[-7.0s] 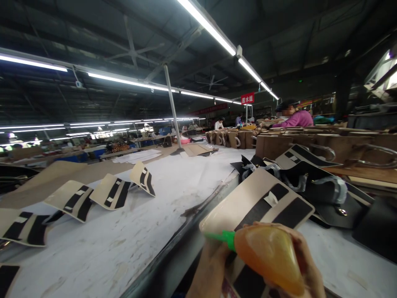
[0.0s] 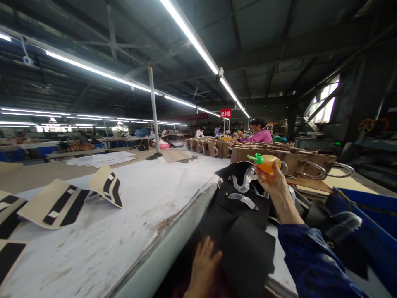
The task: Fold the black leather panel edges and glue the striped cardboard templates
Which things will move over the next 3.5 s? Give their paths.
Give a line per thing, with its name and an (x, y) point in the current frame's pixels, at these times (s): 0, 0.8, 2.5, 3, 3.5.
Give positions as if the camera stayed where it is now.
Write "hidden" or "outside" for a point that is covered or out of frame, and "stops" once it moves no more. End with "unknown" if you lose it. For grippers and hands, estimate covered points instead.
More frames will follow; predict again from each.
orange glue bottle with green nozzle: (269, 164) hidden (298, 226) (264, 223) (263, 224)
black leather panel with beige striped backing: hidden hidden hidden (243, 259) (237, 251)

